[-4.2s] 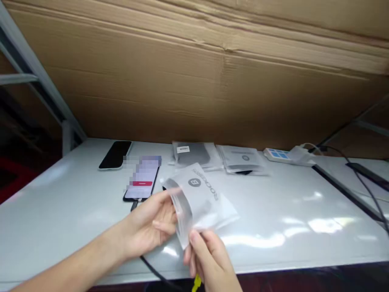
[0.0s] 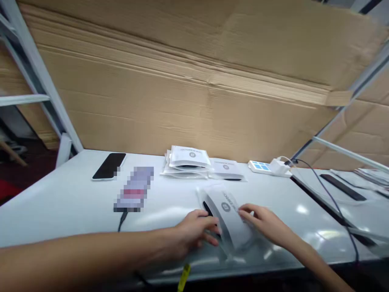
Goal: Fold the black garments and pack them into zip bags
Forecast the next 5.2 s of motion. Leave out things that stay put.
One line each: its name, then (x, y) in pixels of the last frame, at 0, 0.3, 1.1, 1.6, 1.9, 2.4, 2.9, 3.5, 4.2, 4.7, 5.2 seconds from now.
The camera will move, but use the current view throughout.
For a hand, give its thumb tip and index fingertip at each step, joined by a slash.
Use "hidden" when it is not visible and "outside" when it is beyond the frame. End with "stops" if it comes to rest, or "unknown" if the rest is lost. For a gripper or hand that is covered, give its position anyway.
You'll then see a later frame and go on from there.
frosted zip bag: (229, 216) (233, 217) (230, 231) (218, 214) (246, 221) (260, 212) stops
black garment: (213, 214) (222, 219) (222, 228) (211, 216) (198, 245) (191, 205) (192, 198) (200, 210) (207, 212) (202, 226) (199, 227)
left hand: (217, 218)/(214, 218) (215, 206)/(220, 215) (222, 226)/(207, 228) (215, 211)/(205, 221) (196, 230)/(186, 230) (189, 202)/(181, 213) (180, 218)/(184, 214) (173, 235)/(178, 230) (168, 216)/(177, 205) unknown
right hand: (240, 208)/(238, 214) (240, 205)/(238, 206) (236, 216)/(238, 226) (239, 220)/(250, 238) (267, 218)/(267, 224) (265, 230)/(266, 219) (196, 205)/(196, 203) (220, 219)/(223, 208) (245, 214)/(244, 207) (243, 238)/(234, 228) (242, 198)/(239, 199)

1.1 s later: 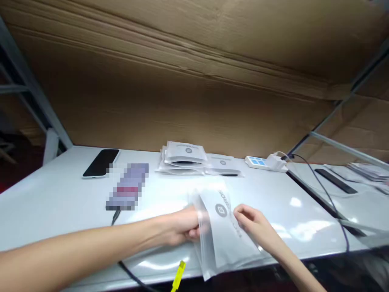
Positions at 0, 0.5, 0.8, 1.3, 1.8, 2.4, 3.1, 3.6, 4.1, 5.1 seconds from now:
frosted zip bag: (226, 230) (214, 213) (243, 219) (257, 210) stops
black garment: (218, 227) (207, 215) (193, 245) (187, 204) (187, 197) (196, 208) (203, 210) (198, 224) (195, 226) (201, 220)
left hand: (218, 225)/(203, 227) (210, 210)/(200, 220) (191, 230)/(180, 230) (184, 201)/(176, 212) (175, 218)/(179, 213) (167, 235)/(173, 229) (162, 215)/(172, 204) unknown
right hand: (233, 214)/(235, 224) (235, 218)/(246, 235) (264, 215)/(263, 220) (262, 227)/(262, 215) (192, 204)/(192, 201) (217, 217)/(220, 205) (242, 212)/(241, 204) (239, 236)/(231, 226) (238, 195)/(236, 195) (228, 250)/(224, 253)

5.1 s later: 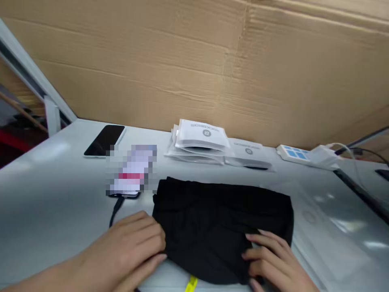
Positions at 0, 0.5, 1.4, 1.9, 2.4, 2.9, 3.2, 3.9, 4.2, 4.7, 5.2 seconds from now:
black garment: (220, 227) (228, 211) (196, 208) (202, 207) (216, 208) (215, 209) (182, 206) (185, 204) (181, 205) (178, 199) (165, 212)
left hand: (161, 249)/(159, 260) (182, 201)/(195, 192) (186, 244)/(175, 248) (169, 202)/(174, 197) (164, 193)/(173, 185) (169, 211)/(181, 200) (157, 192)/(157, 205) (173, 207)/(164, 204) (163, 214)/(161, 216) (161, 216)/(172, 184) (166, 201)/(171, 197)
right hand: (254, 270)/(249, 275) (281, 205)/(278, 198) (218, 206)/(220, 169) (238, 203)/(241, 187) (253, 196)/(258, 175) (240, 191)/(249, 174) (223, 194)/(222, 174) (203, 193)/(200, 178) (194, 204)/(187, 200) (181, 199)/(179, 186) (265, 214)/(270, 200)

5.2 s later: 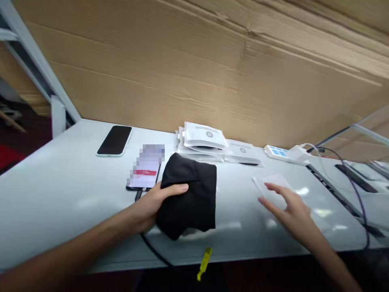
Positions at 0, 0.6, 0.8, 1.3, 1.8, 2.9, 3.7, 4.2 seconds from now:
frosted zip bag: (280, 199) (272, 213) (249, 205) (240, 204) (228, 179) (216, 180) (221, 196) (196, 199)
black garment: (188, 196) (199, 195) (208, 209) (197, 203) (192, 219) (190, 227) (189, 213) (188, 201)
left hand: (190, 187)/(190, 185) (203, 179)/(203, 182) (216, 188)/(212, 197) (202, 186)/(202, 183) (204, 184)/(208, 195) (201, 188)/(207, 191) (197, 182)/(206, 194) (191, 181)/(194, 187)
right hand: (260, 197)/(263, 187) (251, 196)/(255, 205) (230, 195)/(232, 204) (222, 186)/(222, 193) (219, 195)/(218, 203) (231, 217)/(229, 216) (221, 225)/(219, 246) (201, 229)/(197, 257)

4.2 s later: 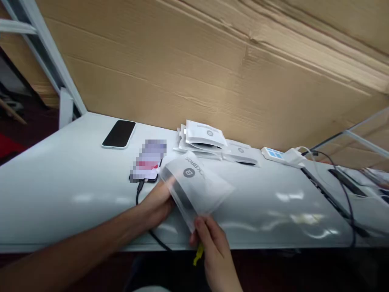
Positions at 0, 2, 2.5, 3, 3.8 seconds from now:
frosted zip bag: (196, 187) (251, 139) (212, 134) (210, 131) (210, 131)
frosted zip bag: (241, 152) (241, 152) (241, 152) (232, 152) (254, 225)
left hand: (191, 173)/(194, 178) (246, 141)/(246, 145) (211, 153)/(220, 136) (209, 150)/(217, 136) (249, 208)/(242, 203)
right hand: (199, 214)/(194, 240) (290, 216)/(281, 232) (304, 197)/(298, 212) (252, 161)/(249, 158) (291, 214)/(283, 212)

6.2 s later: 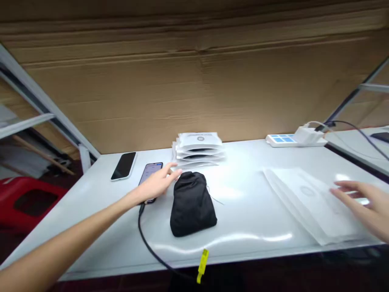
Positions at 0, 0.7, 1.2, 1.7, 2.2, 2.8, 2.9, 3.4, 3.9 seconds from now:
black garment: (192, 204) (205, 203) (200, 195) (207, 217) (209, 215) (214, 199) (215, 202) (210, 206) (202, 203)
left hand: (182, 172)/(181, 172) (192, 207)/(199, 199) (181, 191)/(184, 197) (206, 197)/(208, 181) (182, 222)/(185, 222) (187, 237)/(187, 246) (185, 233)/(185, 241) (180, 188)/(183, 188) (171, 151)/(166, 143)

